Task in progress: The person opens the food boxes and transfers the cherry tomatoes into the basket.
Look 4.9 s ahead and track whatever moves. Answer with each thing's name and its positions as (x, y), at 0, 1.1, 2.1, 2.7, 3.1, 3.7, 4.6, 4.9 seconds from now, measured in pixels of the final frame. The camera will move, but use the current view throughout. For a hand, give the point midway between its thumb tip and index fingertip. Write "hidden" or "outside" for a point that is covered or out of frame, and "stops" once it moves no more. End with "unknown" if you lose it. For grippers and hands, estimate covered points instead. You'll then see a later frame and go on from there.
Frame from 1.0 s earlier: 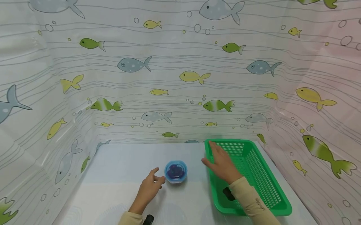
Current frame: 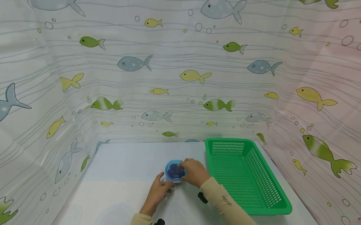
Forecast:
blue plastic lid: (175, 169) (174, 167) (177, 142) (177, 143) (180, 147) (178, 156) (177, 159) (176, 159)
right hand: (177, 175) (176, 173) (183, 146) (183, 150) (186, 153) (183, 160) (184, 158) (183, 152)

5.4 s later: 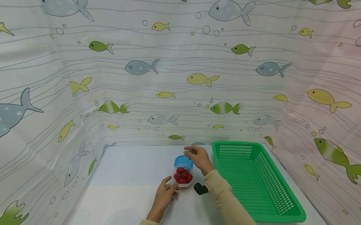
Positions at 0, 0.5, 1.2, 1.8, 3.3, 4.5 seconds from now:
right hand: (181, 152) (179, 176) (178, 181) stops

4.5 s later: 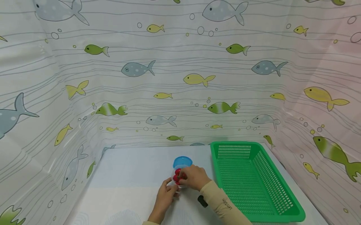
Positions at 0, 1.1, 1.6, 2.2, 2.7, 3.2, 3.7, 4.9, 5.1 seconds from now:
red cherry tomato: hidden (190, 154) (206, 146) (217, 146) (220, 153) (222, 160) (222, 166) (221, 169) (221, 169)
right hand: (177, 182) (187, 155) (203, 147) (215, 147) (218, 155) (220, 162) (221, 164) (208, 149) (200, 149)

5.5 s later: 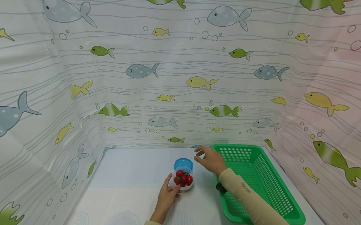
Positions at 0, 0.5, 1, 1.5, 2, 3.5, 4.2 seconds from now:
red cherry tomato: hidden hidden hidden (186, 175) (186, 176) (195, 155) (210, 150)
right hand: (191, 156) (181, 169) (179, 178) (179, 181) (179, 180) (192, 157) (207, 152)

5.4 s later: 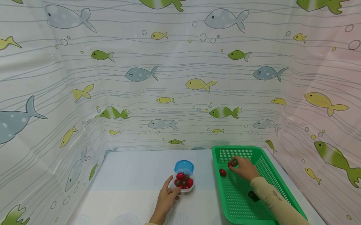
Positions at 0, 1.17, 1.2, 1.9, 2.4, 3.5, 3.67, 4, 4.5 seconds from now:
red cherry tomato: (230, 164) (227, 172) stops
right hand: (227, 167) (225, 165) (225, 164) (212, 156) (201, 160) (175, 175) (174, 179) (173, 183) (174, 184)

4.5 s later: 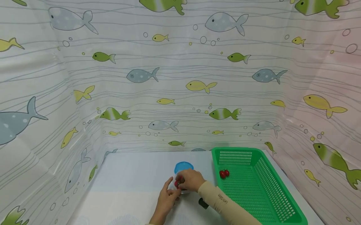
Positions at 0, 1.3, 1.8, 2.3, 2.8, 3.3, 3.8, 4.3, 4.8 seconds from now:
red cherry tomato: hidden (180, 177) (184, 171) (196, 158) (210, 153) (218, 155) (226, 159) (231, 166) (231, 174)
right hand: (174, 185) (175, 181) (181, 173) (194, 160) (208, 154) (216, 157) (225, 161) (230, 169) (231, 176)

